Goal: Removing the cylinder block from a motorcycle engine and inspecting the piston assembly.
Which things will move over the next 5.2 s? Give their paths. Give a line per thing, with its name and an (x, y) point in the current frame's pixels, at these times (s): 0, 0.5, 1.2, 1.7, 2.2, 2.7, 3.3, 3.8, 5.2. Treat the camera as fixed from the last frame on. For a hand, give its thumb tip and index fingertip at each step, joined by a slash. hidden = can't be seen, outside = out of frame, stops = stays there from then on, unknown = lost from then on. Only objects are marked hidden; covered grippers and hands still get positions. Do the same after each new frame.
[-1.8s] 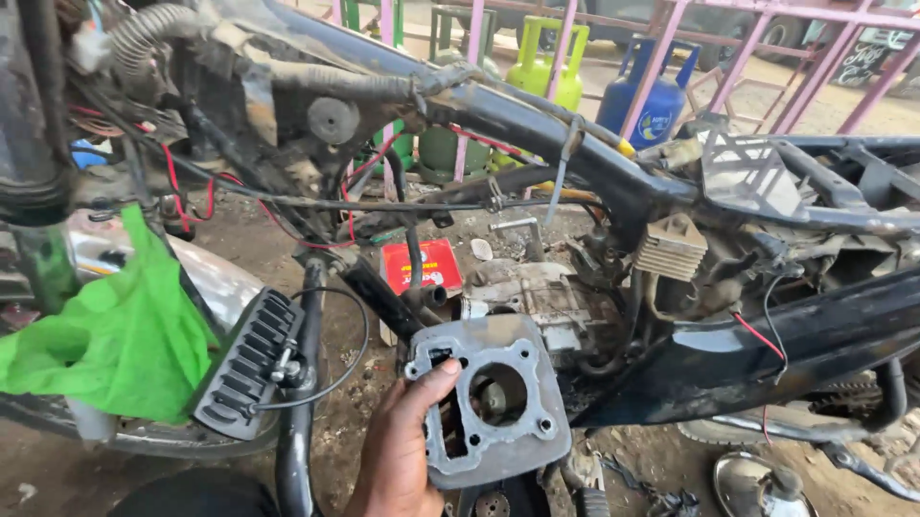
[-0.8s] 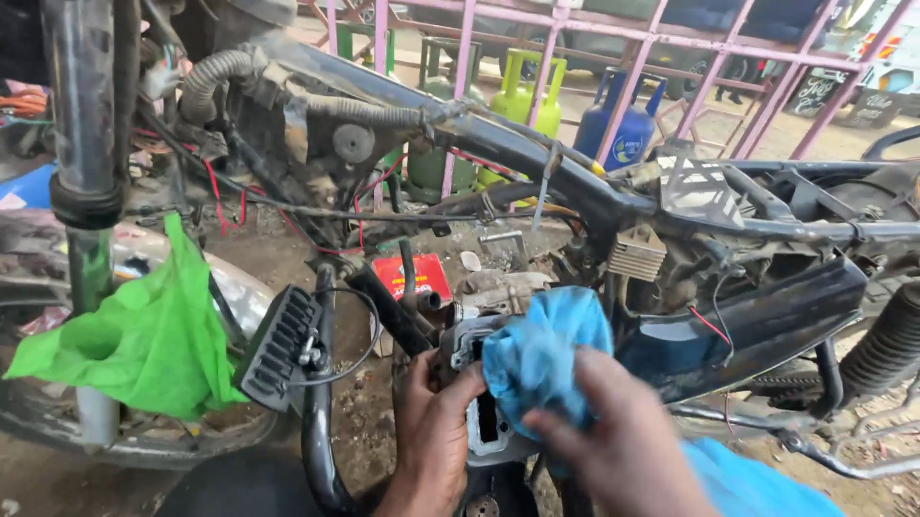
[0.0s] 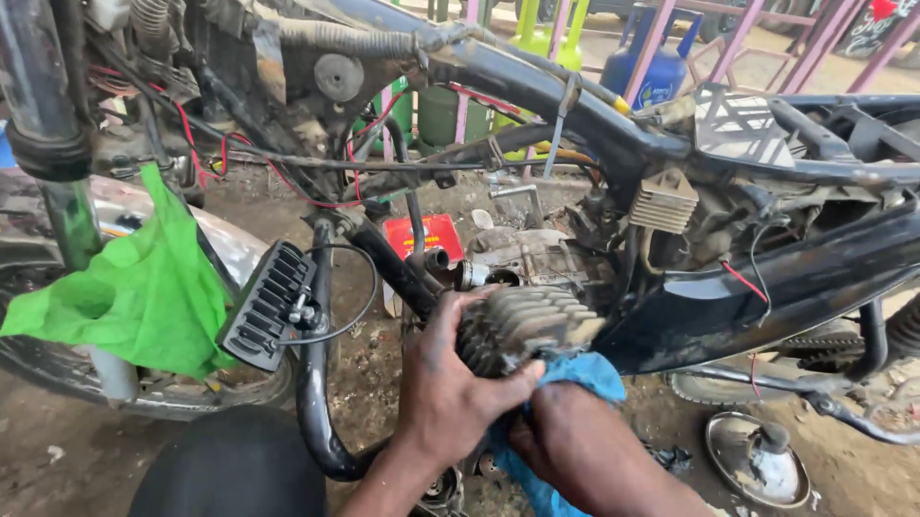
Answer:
finned metal cylinder block: (526, 336) (548, 335) (520, 355) (532, 376) (495, 360) (522, 372) (551, 347) (484, 343) (493, 344)
blue cleaning rag: (563, 402) (523, 444) (550, 399) (503, 462) (563, 387) (480, 479) (547, 422) (588, 409) (544, 395)
left hand: (539, 372)/(504, 295) (559, 384)/(516, 289) (484, 341)/(504, 316) (441, 360)/(519, 338) (431, 329)/(473, 316) (468, 349)/(496, 320) (501, 361)/(540, 322) (422, 345)/(484, 331) (450, 348)/(481, 336)
right hand: (517, 413)/(502, 389) (538, 410)/(549, 396) (530, 424)/(516, 410) (522, 452)/(489, 399) (530, 431)/(509, 388) (518, 453)/(487, 413) (521, 420)/(531, 399) (585, 465)/(558, 473) (500, 399)/(495, 388)

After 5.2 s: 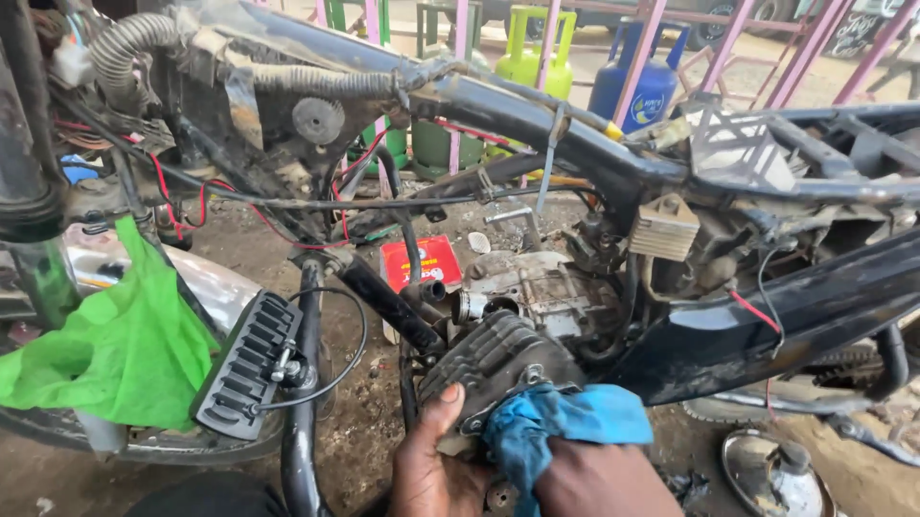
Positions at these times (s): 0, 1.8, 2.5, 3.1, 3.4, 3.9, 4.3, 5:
finned metal cylinder block: (497, 376) (556, 439) (508, 419) (582, 376) (498, 390) (498, 366) (486, 381) (446, 360)
blue cleaning rag: (553, 428) hidden (565, 480) (555, 513) (504, 499) (497, 466) (491, 497) (580, 458)
left hand: (453, 384)/(485, 367) (498, 465)/(489, 354) (480, 431)/(490, 381) (532, 422)/(496, 337) (465, 392)/(466, 357) (459, 390)/(457, 344) (439, 402)/(499, 378) (368, 378)/(442, 351)

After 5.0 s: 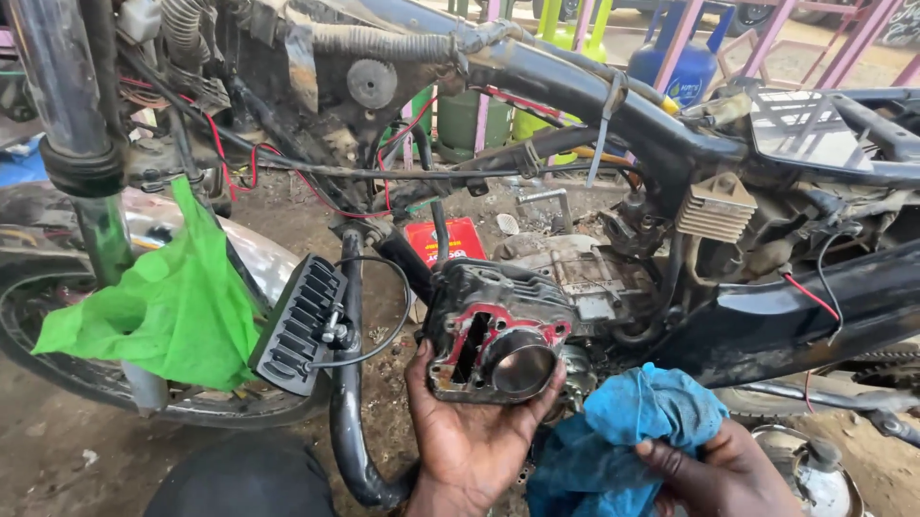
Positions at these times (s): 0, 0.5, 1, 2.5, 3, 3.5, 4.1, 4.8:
finned metal cylinder block: (497, 332) (526, 353) (512, 359) (543, 366) (551, 377) (530, 390) (502, 382) (496, 386)
blue cleaning rag: (625, 438) (608, 444) (594, 486) hidden hidden (624, 506) (614, 487) (717, 476)
left hand: (421, 346)/(491, 324) (473, 369)/(511, 341) (444, 370)/(490, 343) (465, 386)/(529, 358) (494, 375)/(534, 366) (472, 377)/(515, 372) (447, 409)/(530, 402) (439, 402)/(492, 387)
right hand: (638, 446)/(613, 408) (558, 475)/(551, 408) outside/(546, 498) unknown

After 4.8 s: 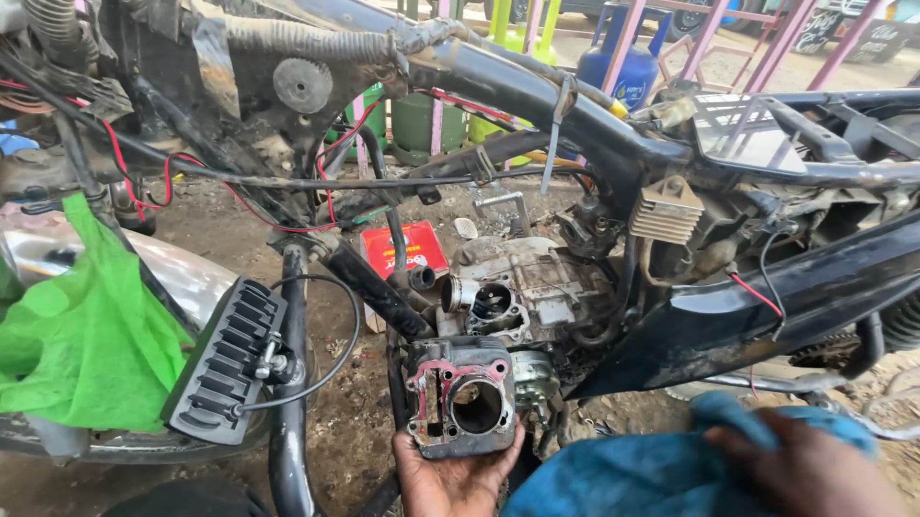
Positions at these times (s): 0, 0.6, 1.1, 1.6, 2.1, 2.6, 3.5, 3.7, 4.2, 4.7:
finned metal cylinder block: (460, 396) (491, 433) (491, 434) (506, 441) (530, 363) (503, 414) (581, 390) (610, 373) (554, 382) (545, 381)
blue cleaning rag: (676, 467) (705, 477) (729, 486) outside stops
left hand: (402, 419)/(457, 397) (416, 424)/(465, 397) (419, 425)/(452, 411) (447, 432)/(468, 404) (464, 270)/(481, 243) (428, 354)/(467, 356) (463, 371)/(509, 327) (483, 321)/(535, 294) (448, 328)/(494, 321) (451, 337)/(492, 329)

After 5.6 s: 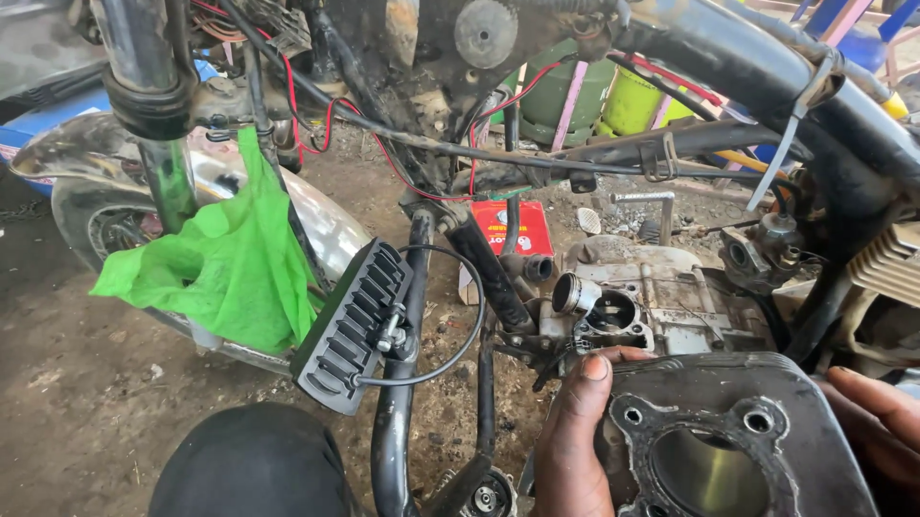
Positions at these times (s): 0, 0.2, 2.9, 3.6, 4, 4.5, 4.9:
finned metal cylinder block: (719, 445) (704, 440) hidden hidden outside stops
left hand: (598, 362)/(642, 355) (594, 360)/(625, 365) (584, 502)/(565, 474) (596, 485)/(564, 472) (564, 443)/(582, 395) (546, 500)/(544, 506) (523, 483)/(525, 488)
right hand: (888, 443)/(833, 381) (843, 458)/(790, 374) unknown

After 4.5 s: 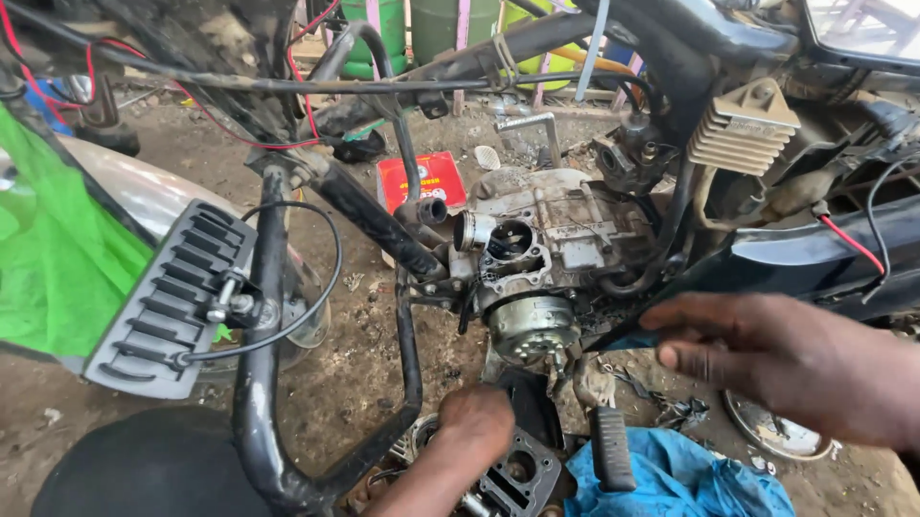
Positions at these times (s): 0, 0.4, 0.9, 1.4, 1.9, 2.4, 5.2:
left hand: (489, 432)/(489, 437) (478, 422)/(482, 426) (482, 419)/(480, 430) (474, 419)/(475, 429) (476, 429)/(478, 436) (481, 433)/(485, 430) (498, 384)/(494, 401)
right hand: (653, 351)/(636, 327) (623, 391)/(617, 365) (630, 377)/(616, 354) (621, 383)/(614, 356) (624, 391)/(614, 357) (628, 397)/(616, 356) (513, 393)/(502, 416)

